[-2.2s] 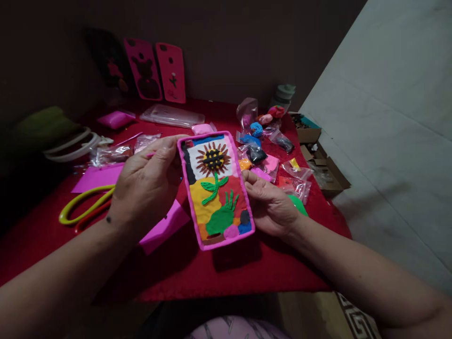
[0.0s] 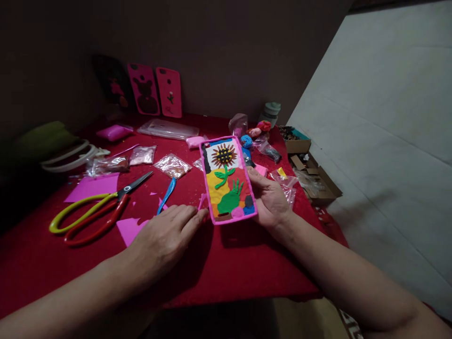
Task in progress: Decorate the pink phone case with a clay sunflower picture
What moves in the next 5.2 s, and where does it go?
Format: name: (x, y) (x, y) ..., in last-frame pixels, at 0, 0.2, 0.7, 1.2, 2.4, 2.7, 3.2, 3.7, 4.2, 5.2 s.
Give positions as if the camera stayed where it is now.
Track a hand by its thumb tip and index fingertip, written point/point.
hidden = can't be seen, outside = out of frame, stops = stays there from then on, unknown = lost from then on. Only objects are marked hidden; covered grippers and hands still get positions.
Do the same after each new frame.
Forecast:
blue plastic sculpting knife: (167, 195) (167, 195) (167, 189) (176, 191) (197, 194) (229, 219) (230, 210) stops
left hand: (195, 224)/(205, 213) (197, 228)/(209, 217) (168, 195)/(164, 193) (175, 198)/(167, 194) (189, 191)/(181, 215) (224, 221)/(213, 240) (223, 214)/(212, 232) (224, 213)/(215, 230) (225, 214)/(218, 230) (224, 215)/(218, 233)
right hand: (244, 171)/(243, 169) (244, 172)/(245, 171) (242, 171)/(238, 165) (240, 173)/(238, 169) (246, 177)/(249, 176) (251, 178)/(258, 178) (251, 180)/(258, 180) stops

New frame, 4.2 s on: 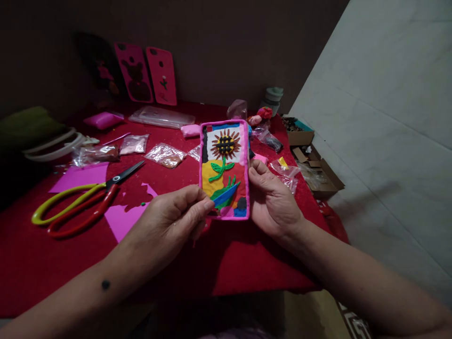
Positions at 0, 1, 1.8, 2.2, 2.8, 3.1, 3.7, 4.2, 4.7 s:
left hand: (217, 204)/(209, 222) (216, 205)/(209, 224) (216, 205)/(208, 225) (217, 207)/(206, 228) (216, 205)/(205, 229) (215, 210)/(204, 232) (214, 207)/(207, 226) (215, 209)/(204, 233) (214, 210)/(205, 229)

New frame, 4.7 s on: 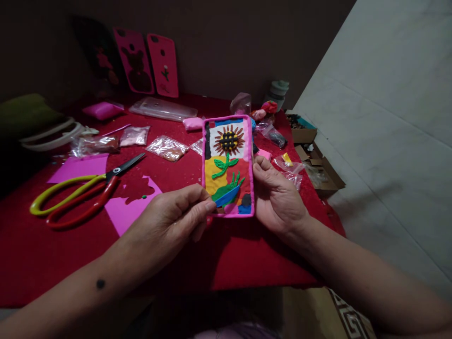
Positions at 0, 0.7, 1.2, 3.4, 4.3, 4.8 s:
pink phone case with clay sunflower: (228, 167) (228, 166) (228, 166) (225, 175) (200, 176) (200, 179)
blue plastic sculpting knife: (222, 201) (222, 201) (221, 201) (163, 161) (161, 126) (161, 130)
left hand: (218, 204)/(208, 223) (217, 204)/(206, 226) (216, 204)/(205, 226) (173, 159)/(167, 160) (171, 130)/(163, 141) (171, 135)/(164, 143)
right hand: (249, 165)/(256, 167) (249, 166)/(255, 167) (248, 165)/(256, 166) (243, 168)/(249, 168) (218, 171)/(219, 164) (220, 169)/(220, 163)

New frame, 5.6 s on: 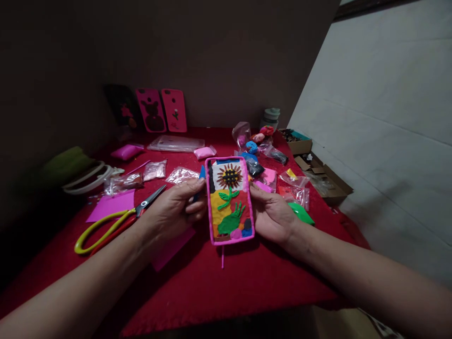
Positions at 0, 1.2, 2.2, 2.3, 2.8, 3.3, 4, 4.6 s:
pink phone case with clay sunflower: (230, 201) (233, 203) (235, 204) (236, 205) (236, 205) (235, 205) (228, 207) (237, 186)
blue plastic sculpting knife: (201, 176) (206, 181) (207, 183) (207, 183) (207, 184) (207, 184) (194, 178) (203, 189)
left hand: (208, 182)/(203, 191) (215, 188)/(210, 195) (217, 188)/(215, 195) (218, 188)/(216, 195) (217, 192)/(216, 193) (218, 191)/(215, 194) (207, 182)/(204, 191) (210, 196)/(216, 201)
right hand: (244, 187)/(244, 184) (244, 188)/(236, 182) (247, 188)/(232, 182) (247, 188)/(233, 182) (246, 186)/(236, 183) (245, 188)/(234, 186) (243, 191)/(230, 188) (252, 185)/(259, 182)

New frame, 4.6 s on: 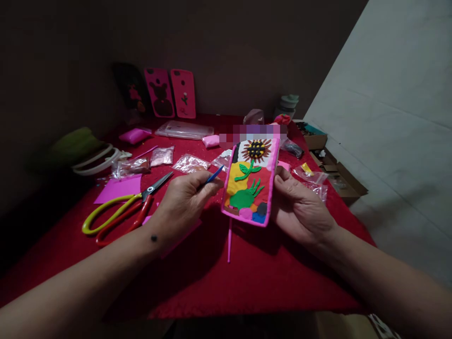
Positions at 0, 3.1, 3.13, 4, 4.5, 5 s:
pink phone case with clay sunflower: (251, 176) (255, 172) (255, 172) (227, 166) stops
blue plastic sculpting knife: (212, 177) (225, 195) (225, 195) (189, 158) stops
left hand: (219, 185)/(225, 191) (238, 206)/(223, 211) (238, 203)/(222, 209) (207, 151)/(204, 171) (204, 159)/(204, 176) (200, 160)/(206, 172)
right hand: (268, 177)/(276, 174) (271, 168)/(274, 165) (272, 168)/(274, 165) (266, 189)/(262, 186) (270, 199)/(264, 198) (278, 203)/(269, 197)

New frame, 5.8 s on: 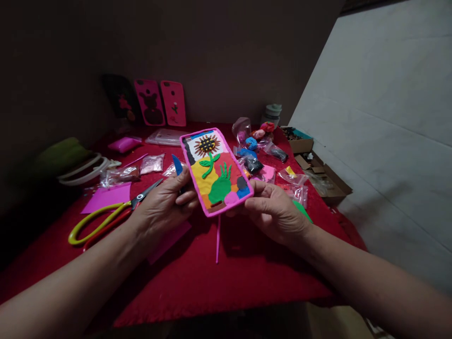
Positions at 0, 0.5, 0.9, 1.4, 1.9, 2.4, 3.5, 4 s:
pink phone case with clay sunflower: (215, 171) (216, 173) (217, 174) (219, 181) (221, 182) stops
blue plastic sculpting knife: (178, 168) (179, 168) (179, 169) (184, 179) (191, 194) (217, 218) (213, 217) (216, 224)
right hand: (242, 203)/(242, 197) (241, 211)/(243, 197) (242, 205)/(241, 196) (242, 202)/(242, 195) (236, 206)/(235, 198) (225, 214)/(230, 210) (228, 219)/(234, 214) (227, 219)/(233, 215)

